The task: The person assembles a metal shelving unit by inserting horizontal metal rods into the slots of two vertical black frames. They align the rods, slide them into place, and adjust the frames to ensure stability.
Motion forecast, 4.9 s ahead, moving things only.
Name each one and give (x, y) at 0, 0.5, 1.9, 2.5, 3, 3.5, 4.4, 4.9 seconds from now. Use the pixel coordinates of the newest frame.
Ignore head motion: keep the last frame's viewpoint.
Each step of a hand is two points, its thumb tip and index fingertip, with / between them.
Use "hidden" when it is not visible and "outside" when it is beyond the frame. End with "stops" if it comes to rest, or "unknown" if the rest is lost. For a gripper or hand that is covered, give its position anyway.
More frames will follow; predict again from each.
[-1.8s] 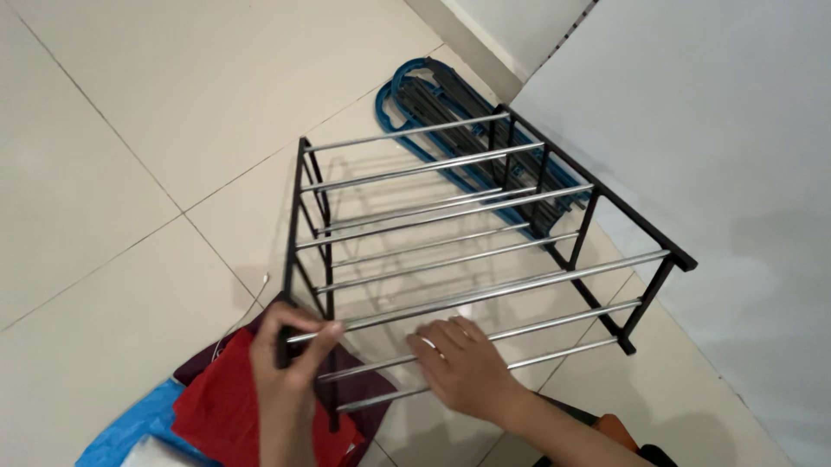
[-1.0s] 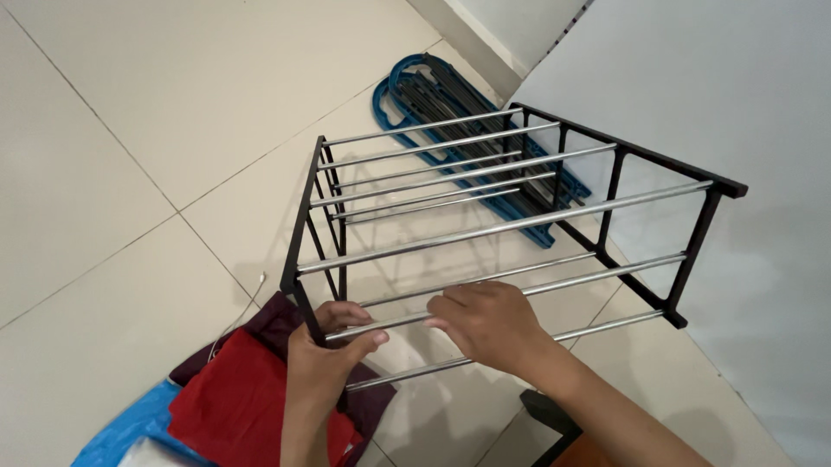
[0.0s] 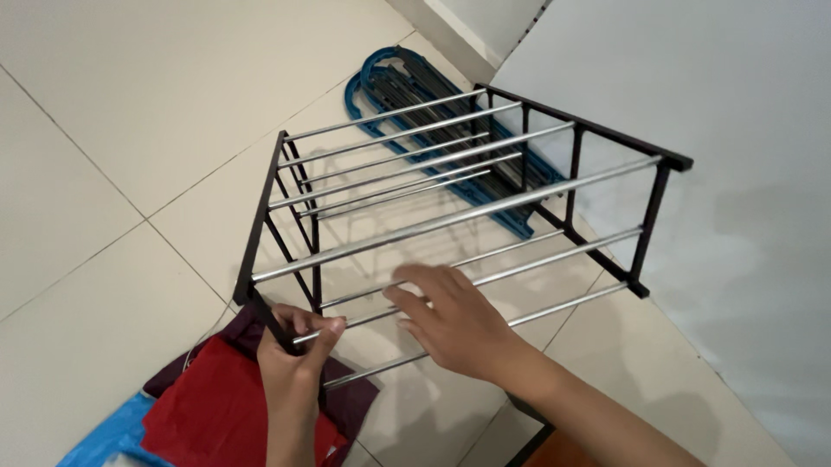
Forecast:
black-framed shoe rack with metal rods: (435, 227) (456, 210) (457, 197) (466, 221) (441, 247) (446, 253) (440, 270) (444, 265)
left hand: (337, 320)/(307, 326) (357, 320)/(334, 290) (381, 334)/(349, 315) (277, 307)/(277, 282) (350, 323)/(322, 285) (347, 326)/(333, 299) (371, 332)/(332, 327) (369, 332)/(335, 331)
right hand: (408, 328)/(396, 298) (445, 340)/(462, 333) (439, 322)/(457, 315) (465, 352)/(462, 349) (453, 434)/(429, 437) (423, 310)/(433, 305) (416, 337)/(430, 328) (415, 339)/(429, 330)

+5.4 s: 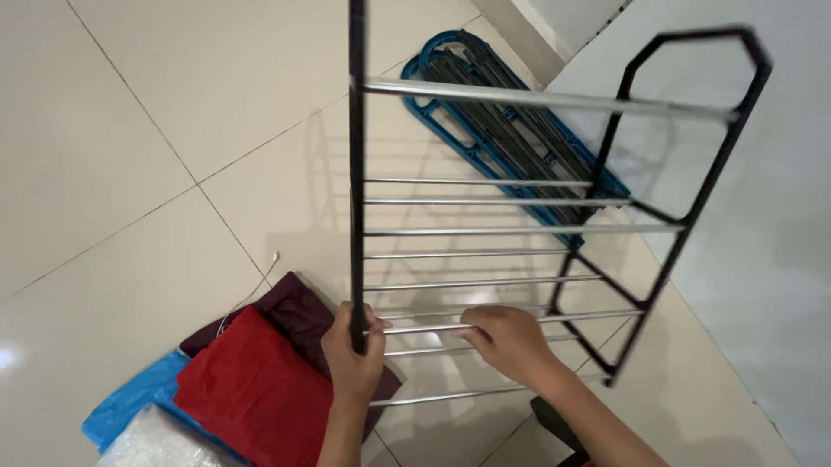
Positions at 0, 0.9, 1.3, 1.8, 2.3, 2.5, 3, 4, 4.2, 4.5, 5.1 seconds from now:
black-framed shoe rack with metal rods: (506, 240) (486, 278) (505, 269) (517, 349) (508, 338) (492, 321) (494, 286) (501, 293) (505, 293) (506, 288) (513, 277)
left hand: (377, 324)/(373, 321) (361, 322)/(371, 320) (371, 331)/(381, 314) (407, 339)/(399, 330) (397, 332)/(397, 325) (391, 340)/(392, 340) (378, 312)/(357, 297) (393, 351)/(377, 324) (394, 349)/(378, 320) (377, 325)/(360, 288) (400, 304)/(381, 271)
right hand: (453, 332)/(464, 329) (460, 376)/(473, 377) (469, 339)/(468, 333) (463, 328)/(471, 328) (459, 332)/(459, 324) (457, 332)/(460, 326) (469, 343)/(475, 341) (458, 373)/(458, 361) (474, 344)/(478, 329) (465, 305)/(489, 302) (440, 310)/(464, 300)

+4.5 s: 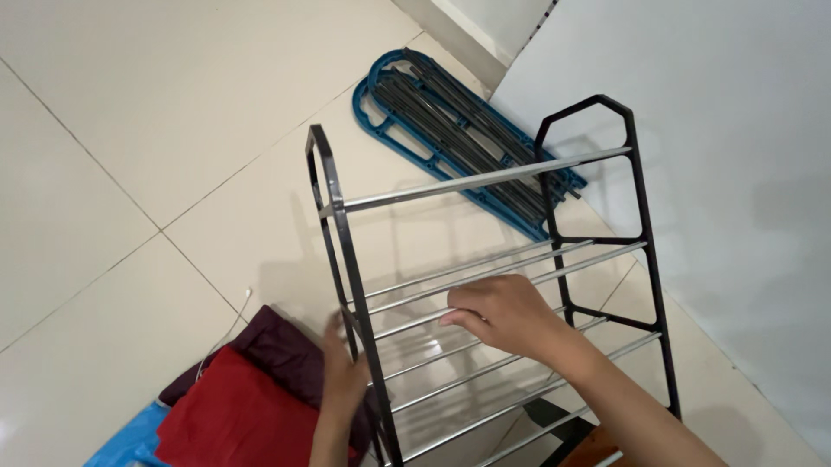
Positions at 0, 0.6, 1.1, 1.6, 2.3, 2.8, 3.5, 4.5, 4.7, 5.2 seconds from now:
black-framed shoe rack with metal rods: (483, 298) (484, 289) (485, 260) (490, 260) (495, 290) (487, 289) (464, 269) (494, 270) (486, 238) (454, 225)
left hand: (362, 349)/(341, 313) (373, 331)/(352, 300) (382, 331)/(345, 336) (370, 356)/(364, 301) (369, 340)/(363, 309) (393, 332)/(391, 324) (385, 323)/(388, 306) (361, 316)/(355, 294) (360, 312)/(356, 287) (357, 316)/(367, 316)
right hand: (440, 324)/(464, 316) (416, 331)/(439, 317) (417, 335)/(443, 321) (425, 333)/(440, 327) (438, 355)/(417, 305) (423, 325)/(441, 323) (465, 361)/(444, 321) (404, 254)/(439, 276) (366, 257)/(405, 272) (353, 247)/(341, 210)

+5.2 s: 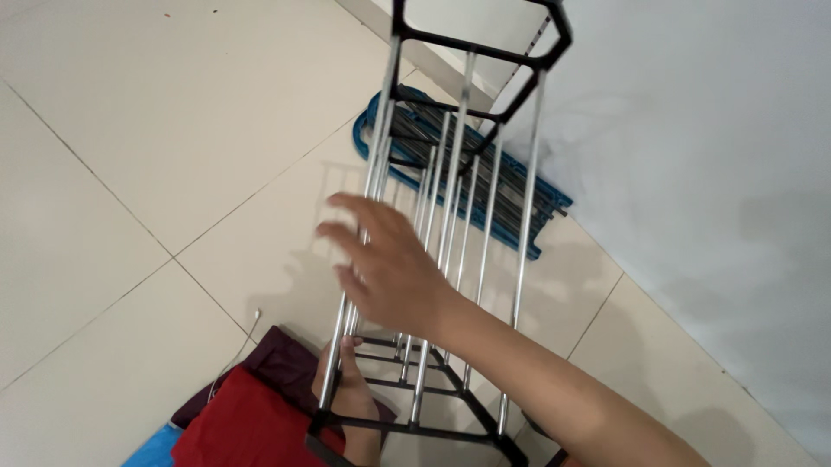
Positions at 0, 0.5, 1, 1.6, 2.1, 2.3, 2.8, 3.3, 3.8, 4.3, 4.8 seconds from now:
black-framed shoe rack with metal rods: (435, 246) (419, 226) (426, 225) (401, 228) (353, 238) (368, 232) (367, 226) (347, 236) (360, 238) (359, 225) (358, 206)
left hand: (344, 338)/(354, 339) (372, 380)/(327, 308) (390, 353)/(361, 321) (370, 373)/(374, 373) (294, 357)/(298, 353) (307, 356)/(246, 367) (389, 368)/(390, 365) (384, 386)/(398, 382) (377, 372)/(386, 371) (456, 371)/(459, 365) (426, 377)/(436, 364)
right hand: (335, 270)/(323, 236) (416, 261)/(404, 236) (344, 234)/(349, 244) (328, 269)/(330, 278) (374, 240)/(374, 227) (368, 235)/(376, 214) (354, 261)/(357, 264) (352, 289)/(350, 295) (396, 245)/(394, 234) (437, 213)/(425, 236) (431, 219)/(418, 235)

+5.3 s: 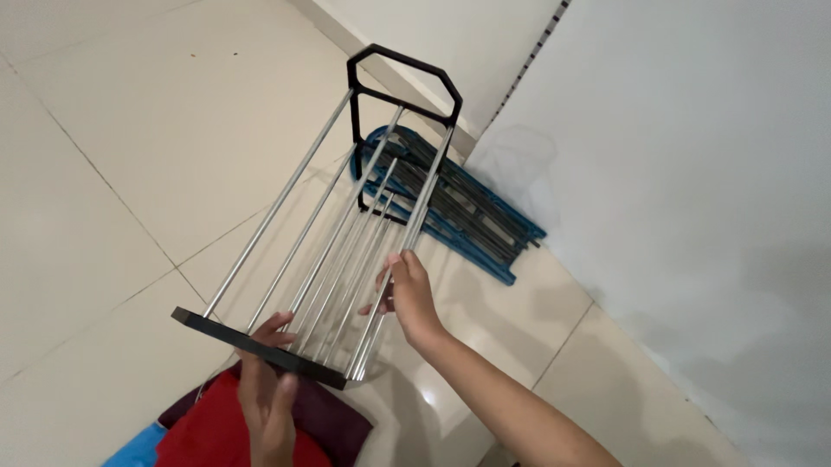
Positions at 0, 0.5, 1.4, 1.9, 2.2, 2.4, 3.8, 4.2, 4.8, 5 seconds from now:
black-framed shoe rack with metal rods: (344, 240) (365, 269) (407, 303) (426, 304) (368, 322) (374, 333) (355, 308) (354, 306) (356, 308) (362, 305)
left hand: (304, 365)/(282, 324) (280, 375)/(228, 361) (238, 403)/(239, 353) (296, 320)/(274, 311) (287, 341)/(286, 312) (307, 341)/(290, 309) (346, 306)/(289, 273) (334, 308)/(297, 275) (331, 320)/(296, 286) (360, 356)/(316, 320)
right hand: (395, 255)/(388, 273) (442, 307)/(444, 311) (573, 160)/(579, 170) (353, 164)/(354, 124) (402, 262)/(410, 211) (420, 308)/(422, 262) (381, 291)/(387, 244) (382, 288)/(387, 242) (386, 306)/(383, 257) (390, 291)/(393, 246)

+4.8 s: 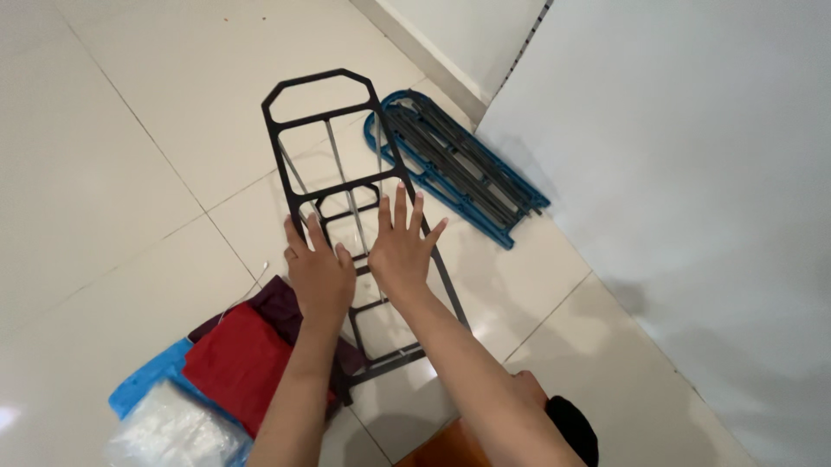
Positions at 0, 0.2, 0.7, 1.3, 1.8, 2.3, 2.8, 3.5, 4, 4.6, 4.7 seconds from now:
black-framed shoe rack with metal rods: (361, 240) (367, 237) (362, 226) (368, 243) (362, 237) (359, 238) (360, 227) (358, 221) (347, 220) stops
left hand: (339, 247)/(310, 215) (362, 279)/(325, 243) (369, 307)/(347, 267) (379, 309)/(344, 267) (398, 291)/(365, 249) (366, 256)/(342, 208) (361, 216)/(337, 169) (347, 194)/(334, 164) (347, 173)/(328, 186) (359, 196)/(303, 157) (350, 181)/(303, 145)
right hand: (388, 242)/(388, 198) (393, 230)/(398, 190) (404, 236)/(411, 195) (428, 272)/(434, 227) (428, 273)/(431, 224) (422, 286)/(424, 229) (427, 285)/(427, 230) (394, 183)/(398, 137) (368, 155)/(372, 120) (350, 169)/(339, 122) (350, 173)/(339, 125)

